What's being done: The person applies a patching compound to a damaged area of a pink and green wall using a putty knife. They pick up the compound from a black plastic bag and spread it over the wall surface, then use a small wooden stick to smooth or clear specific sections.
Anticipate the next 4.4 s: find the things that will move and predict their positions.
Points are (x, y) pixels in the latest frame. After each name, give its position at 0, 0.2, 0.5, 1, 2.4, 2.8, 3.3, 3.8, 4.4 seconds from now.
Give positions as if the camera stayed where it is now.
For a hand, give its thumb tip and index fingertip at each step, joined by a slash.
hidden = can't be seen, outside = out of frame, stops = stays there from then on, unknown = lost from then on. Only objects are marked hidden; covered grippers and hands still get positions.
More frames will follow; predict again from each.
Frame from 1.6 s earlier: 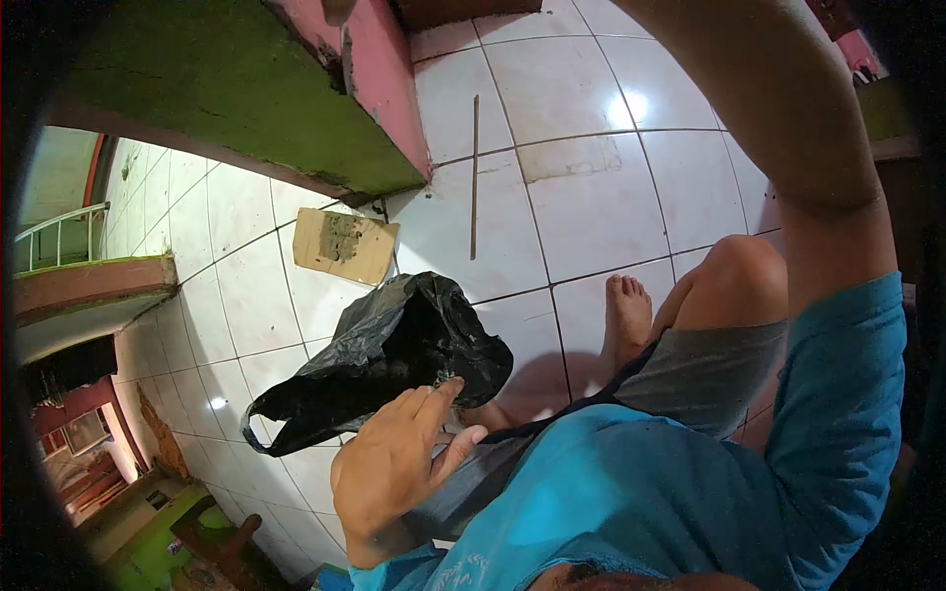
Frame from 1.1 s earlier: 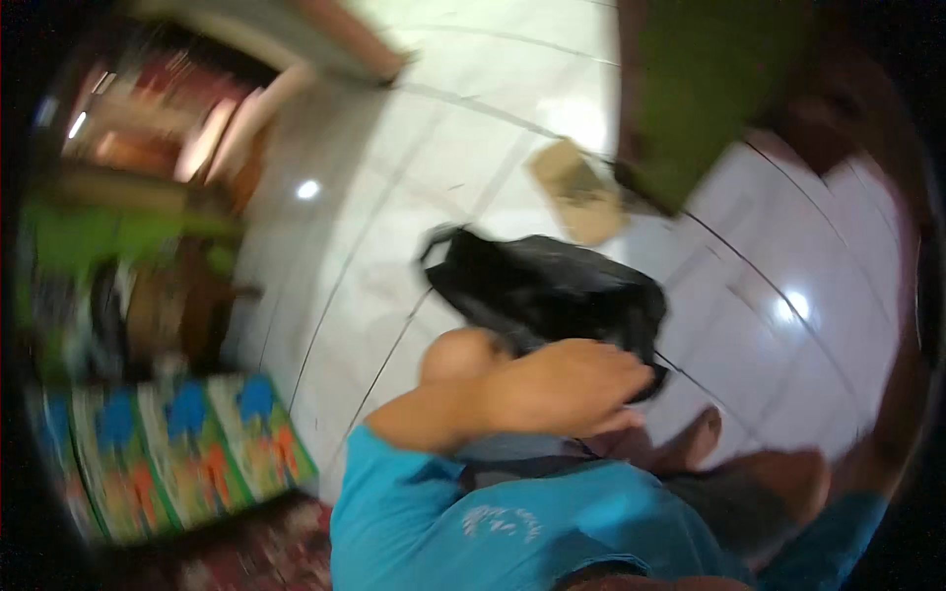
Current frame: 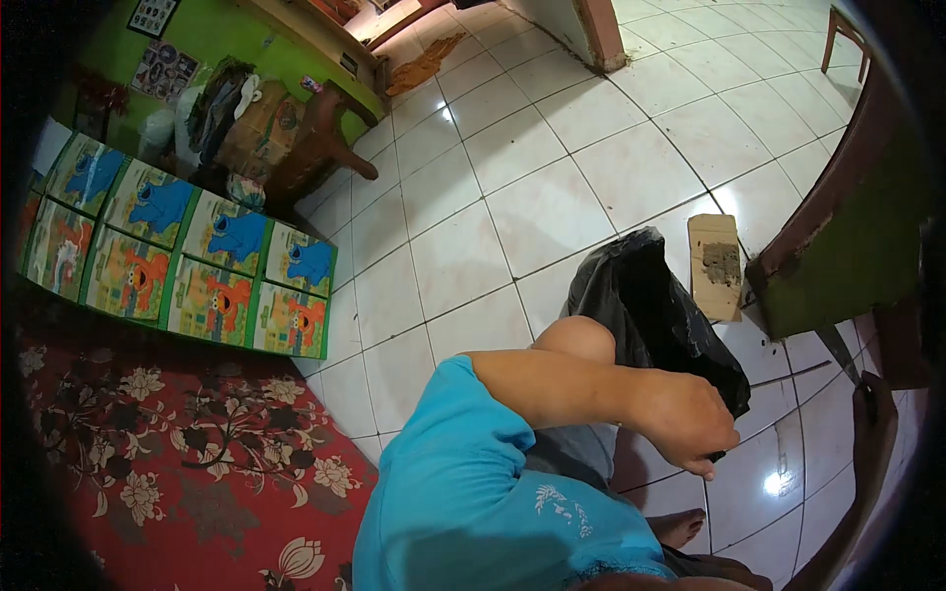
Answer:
putty knife with black handle: (848, 366) (837, 364) (821, 357) (814, 346) hidden hidden hidden hidden hidden
black plastic bag: (655, 315) (655, 315) (655, 315) (655, 315) (649, 352) (641, 353) stops
left hand: (700, 476)/(704, 441) (709, 483)/(712, 450) (729, 482)/(725, 453) (765, 437)/(751, 420) (642, 262)/(624, 270) (636, 256)/(622, 267) (632, 250)/(620, 262) (646, 250)/(634, 262) (653, 251)/(640, 262)
right hand: (863, 397)/(866, 377) (850, 397)/(854, 374) (835, 391)/(839, 367) (823, 373)/(827, 354) (664, 385)/(665, 375) (633, 354)/(639, 330) (638, 352)/(642, 331) (641, 352)/(645, 334) (643, 368)/(642, 358)

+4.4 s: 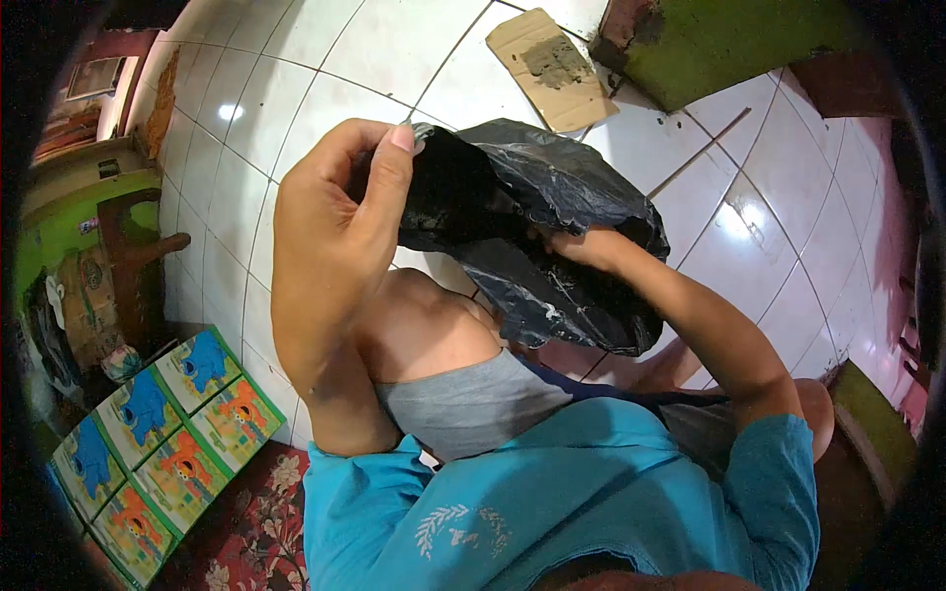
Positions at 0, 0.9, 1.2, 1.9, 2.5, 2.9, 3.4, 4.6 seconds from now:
putty knife with black handle: hidden (715, 149) (900, 167) (765, 71) (752, 62) (758, 79) (745, 72) (796, 77)
black plastic bag: (525, 229) (569, 234) (575, 232) (562, 236) (567, 236) (567, 237) (569, 237) hidden
left hand: (410, 133)/(410, 157) (380, 121)/(386, 129) (405, 117)/(408, 132) (387, 133)/(387, 155) (383, 137)/(385, 161) (389, 138)/(388, 161) (397, 139)/(395, 162) unknown
right hand: (538, 233)/(531, 220) (784, 206)/(736, 169) (891, 235)/(885, 185) (735, 102)/(745, 83) (713, 97)/(737, 79) (726, 112)/(750, 96) (715, 109)/(739, 94) (762, 114)/(790, 102)

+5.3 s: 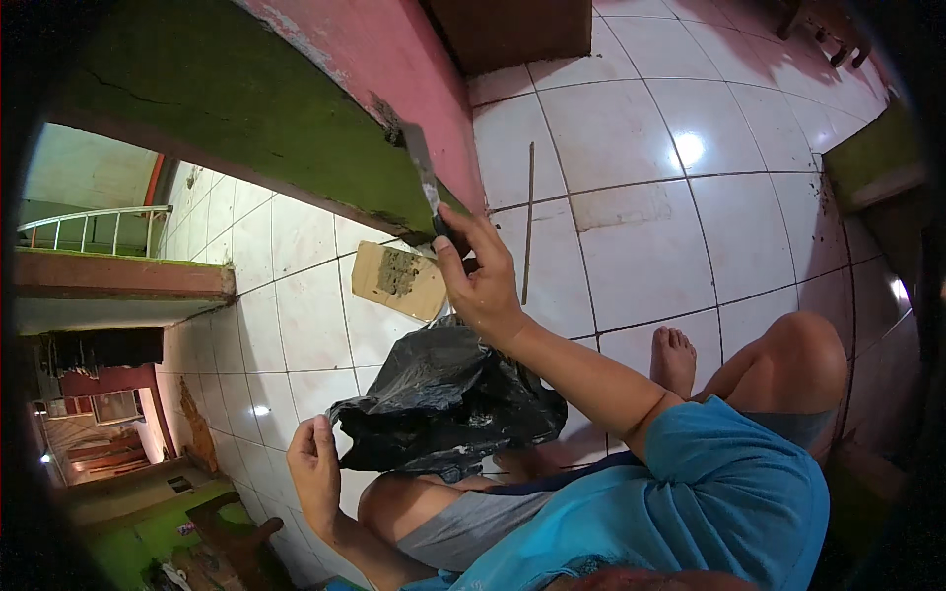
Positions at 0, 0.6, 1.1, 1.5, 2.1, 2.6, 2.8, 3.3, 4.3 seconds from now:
putty knife with black handle: (429, 186) (423, 199) (455, 185) (454, 190) (454, 170) (399, 180) (424, 181) (429, 186) (459, 176)
right hand: (440, 243)/(442, 210) (433, 256)/(437, 222) (469, 226)/(477, 194) (469, 226)/(473, 196) (464, 220)/(462, 196) (413, 238)/(416, 202) (427, 234)/(430, 204) (434, 234)/(436, 207) (469, 220)/(476, 186)

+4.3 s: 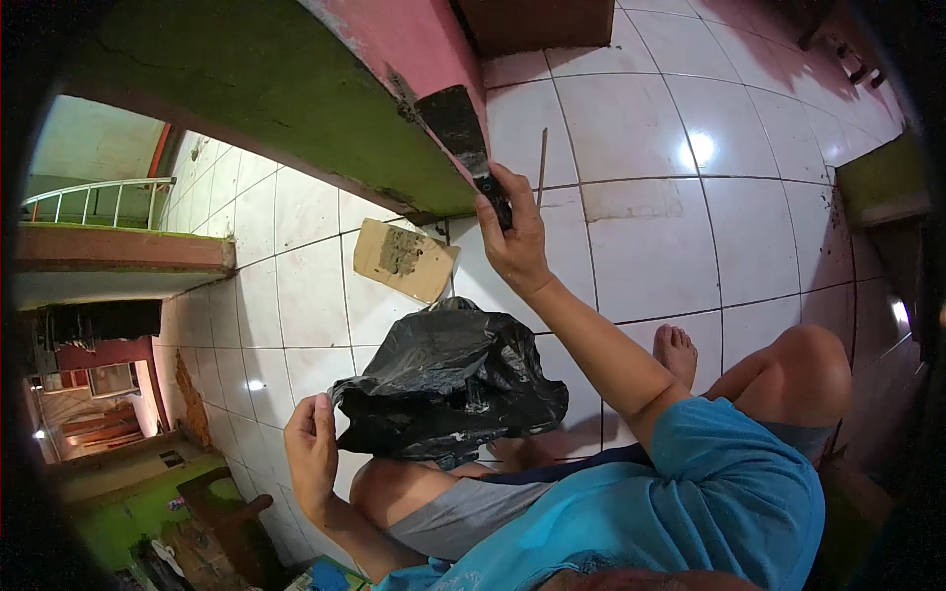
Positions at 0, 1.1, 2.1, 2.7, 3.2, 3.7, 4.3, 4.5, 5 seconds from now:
putty knife with black handle: (471, 157) (462, 166) (408, 157) (443, 151) (431, 152) (415, 154) (462, 175) (424, 188) (412, 173)
right hand: (479, 202)/(489, 167) (472, 211)/(477, 175) (411, 209)/(414, 174) (444, 190)/(441, 165) (435, 196)/(430, 164) (418, 200)/(418, 177) (455, 218)/(456, 196) (413, 230)/(429, 198) (385, 216)/(405, 182)

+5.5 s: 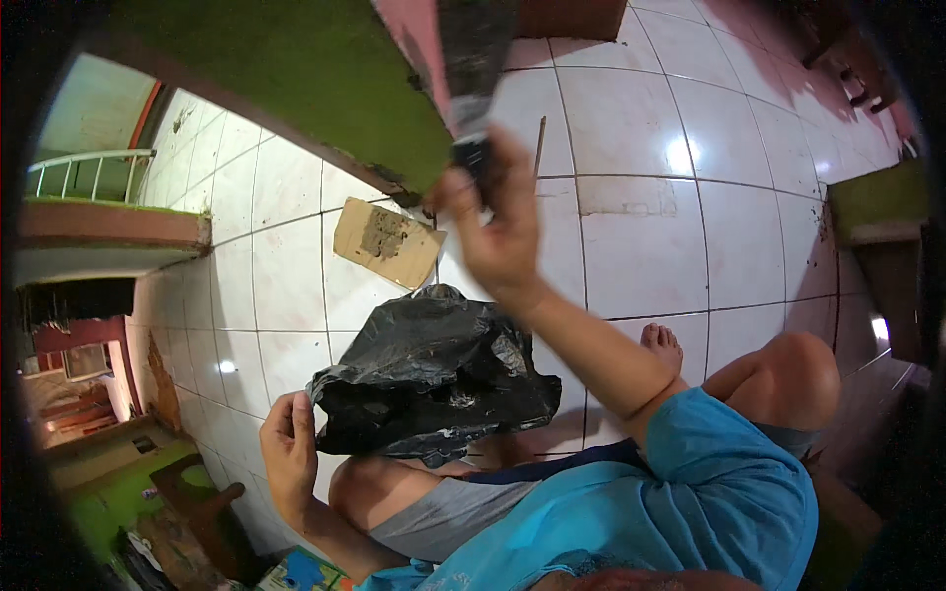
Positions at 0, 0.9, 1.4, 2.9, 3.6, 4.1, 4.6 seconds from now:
putty knife with black handle: (471, 111) (558, 212) (531, 188) (561, 122) (514, 72) (495, 70) (498, 69)
black plastic bag: (438, 375) (434, 377) (436, 376) (437, 373) (416, 371) stops
left hand: (301, 396)/(315, 410) (302, 403)/(316, 404) (301, 403)/(313, 405) (298, 391)/(303, 393) (566, 409)/(542, 383) (554, 403)/(524, 378) (547, 403)/(515, 379)
right hand: (448, 178)/(481, 121) (577, 216)/(586, 212) (544, 193)/(553, 188) (588, 128)/(581, 114) (535, 78)/(529, 67) (517, 65)/(527, 77) (529, 65)/(538, 69)

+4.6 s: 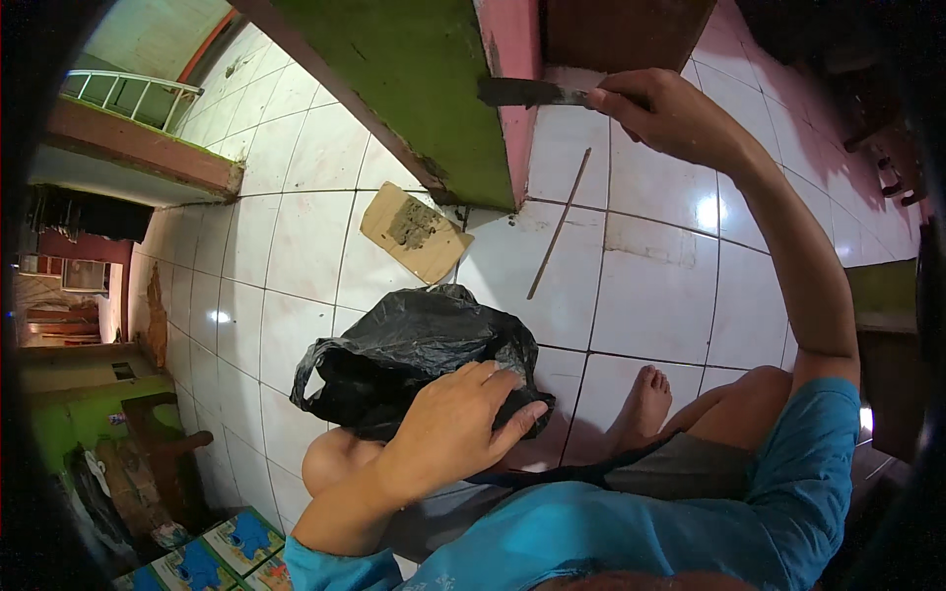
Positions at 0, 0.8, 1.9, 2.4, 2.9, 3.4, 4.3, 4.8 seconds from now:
putty knife with black handle: (562, 95) (564, 99) (560, 93) (557, 71) (562, 113) (558, 104) (510, 298) hidden
black plastic bag: (418, 359) (418, 359) (418, 359) (418, 359) (418, 359) (418, 359) (407, 376) (393, 387)
left hand: (541, 413)/(515, 385) (536, 417)/(510, 391) (536, 416)/(510, 388) (534, 420)/(507, 391) (539, 421)/(512, 391) (537, 420)/(510, 391) (542, 473)/(517, 452) (535, 483)/(512, 467)
right hand: (592, 98)/(597, 103) (597, 105)/(603, 115) (589, 98)/(599, 107) (592, 69)/(628, 103) (593, 118)/(600, 130) (589, 110)/(595, 118) (552, 284)/(548, 273) (446, 368)/(439, 359)

